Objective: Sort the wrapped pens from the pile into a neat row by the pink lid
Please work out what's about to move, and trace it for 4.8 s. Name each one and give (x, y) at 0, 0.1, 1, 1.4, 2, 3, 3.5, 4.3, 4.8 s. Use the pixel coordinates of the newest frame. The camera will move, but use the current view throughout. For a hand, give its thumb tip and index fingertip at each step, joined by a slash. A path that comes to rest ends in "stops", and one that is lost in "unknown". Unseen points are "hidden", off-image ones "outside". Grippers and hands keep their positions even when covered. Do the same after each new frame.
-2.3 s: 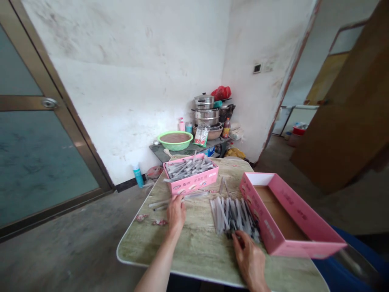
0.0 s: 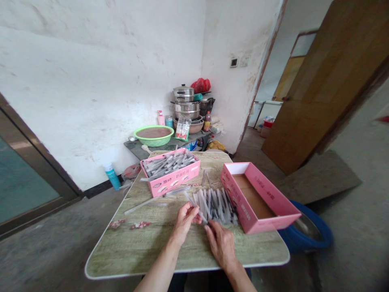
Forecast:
pen in translucent wrapper: (197, 210) (197, 210) (197, 209) (196, 209) (196, 208) (195, 209) (190, 205) (192, 206) (195, 207)
left hand: (198, 209)/(199, 210) (199, 209)/(199, 210) (199, 209)/(199, 209) (198, 209)/(199, 208) (198, 209)/(198, 209) (198, 208)/(197, 207) (192, 205)/(194, 203) (196, 207)/(196, 202) (197, 209)/(198, 202)
right hand: (209, 227)/(207, 225) (209, 227)/(207, 226) (209, 227)/(208, 226) (210, 226)/(207, 226) (209, 229)/(207, 230) (211, 229)/(209, 230) (215, 236)/(214, 238) (226, 232)/(225, 236) (220, 217)/(218, 218)

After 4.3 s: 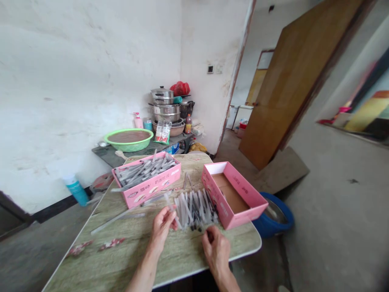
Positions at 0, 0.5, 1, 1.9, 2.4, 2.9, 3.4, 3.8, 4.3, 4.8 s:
pen in translucent wrapper: (173, 211) (176, 211) (176, 212) (175, 216) (184, 212) (182, 211) (182, 211) (182, 211) hidden hidden
pen in translucent wrapper: (110, 221) (110, 221) (110, 221) (110, 221) (110, 221) (110, 221) (114, 218) (114, 221) (182, 190) (185, 185)
left hand: (176, 212)/(176, 207) (178, 214)/(179, 206) (177, 214)/(180, 205) (164, 207)/(167, 205) (164, 208)/(166, 206) (159, 211)/(159, 204) (119, 219)/(121, 212) (122, 221)/(128, 216) (182, 197)/(192, 192) (183, 188)/(191, 183)
right hand: (207, 231)/(206, 236) (201, 218)/(199, 219) (194, 218)/(193, 213) (189, 230)/(187, 232) (191, 228)/(190, 229) (198, 219)/(201, 219) (198, 222)/(200, 220) (198, 222)/(199, 220) stops

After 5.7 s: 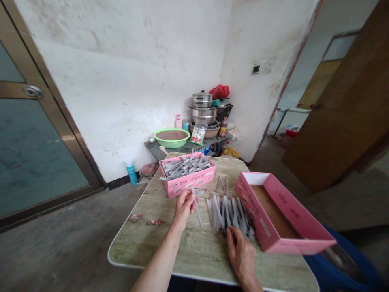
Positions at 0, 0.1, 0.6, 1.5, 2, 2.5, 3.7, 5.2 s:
pen in translucent wrapper: (197, 207) (200, 209) (214, 205) (214, 214) (214, 214) hidden hidden hidden
pen in translucent wrapper: (193, 193) (193, 193) (193, 193) (195, 191) (194, 205) (208, 216) (212, 214) (212, 213)
pen in translucent wrapper: hidden hidden hidden (189, 192) (192, 210) (196, 211) stops
left hand: (196, 195)/(196, 195) (197, 195)/(197, 195) (214, 193)/(212, 191) (193, 194)/(196, 193) (194, 211)/(194, 209) (204, 218)/(209, 217) (209, 208)/(211, 210) (209, 208)/(211, 209)
right hand: (230, 232)/(229, 230) (230, 232)/(228, 230) (229, 232)/(226, 231) (227, 233)/(224, 232) (227, 233)/(224, 232) (230, 231)/(226, 229) (225, 235)/(221, 237) (224, 235)/(222, 234)

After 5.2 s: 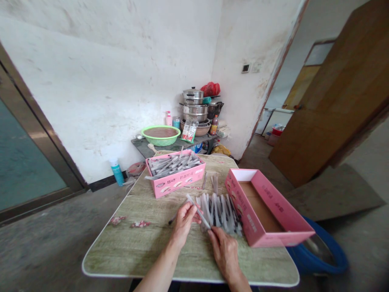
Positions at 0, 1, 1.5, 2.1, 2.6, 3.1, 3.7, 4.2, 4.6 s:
pen in translucent wrapper: (199, 212) (188, 207) (175, 203) (197, 214) (203, 234) (203, 235) (203, 236) (202, 240) (202, 237)
thin dark pen refill: hidden (203, 219) (204, 225) (229, 215) hidden hidden hidden hidden hidden
left hand: (197, 207)/(199, 208) (186, 201)/(188, 204) (175, 200)/(177, 202) (195, 207)/(198, 209) (211, 228)/(210, 233) (211, 229)/(212, 237) (211, 230)/(212, 239) (211, 232)/(212, 242) (210, 230)/(210, 237)
right hand: (212, 233)/(210, 233) (214, 236)/(210, 228) (218, 240)/(214, 242) (228, 223)/(226, 225) (216, 211)/(218, 224) (216, 213)/(217, 226) (216, 215)/(219, 228) (217, 216)/(217, 230) (217, 214)/(215, 225)

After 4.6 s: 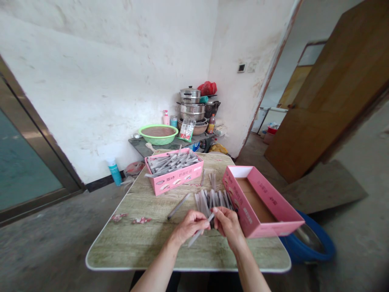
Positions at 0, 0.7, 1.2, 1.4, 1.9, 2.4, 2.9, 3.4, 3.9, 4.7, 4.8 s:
right hand: (215, 208)/(213, 218) (216, 210)/(216, 222) (215, 209)/(215, 221) (215, 210)/(216, 224) (215, 211)/(215, 225) (215, 210)/(213, 222) (215, 211)/(218, 224) (215, 211)/(217, 224) (214, 209)/(219, 224) (218, 206)/(214, 219) (215, 208)/(214, 222)

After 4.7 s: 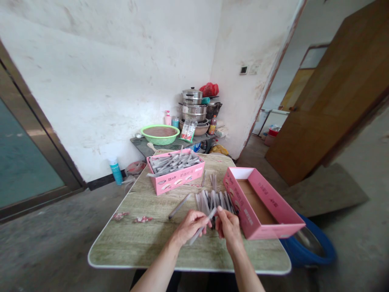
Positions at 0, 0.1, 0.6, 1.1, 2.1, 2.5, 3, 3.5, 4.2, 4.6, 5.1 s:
pen in translucent wrapper: (204, 225) (203, 227) (202, 231) (201, 217) (212, 210) hidden hidden hidden hidden hidden hidden
pen in translucent wrapper: (179, 206) (179, 206) (179, 206) (179, 206) (178, 206) (191, 204) (200, 213) (196, 204) (195, 207) stops
left hand: (209, 218)/(211, 228) (209, 218)/(211, 228) (211, 223)/(209, 232) (202, 208)/(207, 213) (178, 207)/(179, 208) (192, 205)/(192, 207) (199, 215)/(201, 215) (193, 209)/(198, 203) (197, 212)/(199, 209) stops
right hand: (220, 207)/(215, 219) (216, 208)/(216, 222) (211, 213)/(214, 226) (207, 220)/(210, 233) (220, 215)/(221, 220) (205, 227)/(203, 232) (210, 224)/(207, 229) (203, 227)/(202, 232) (206, 226)/(202, 233) (204, 227)/(202, 230) (204, 226)/(203, 227)

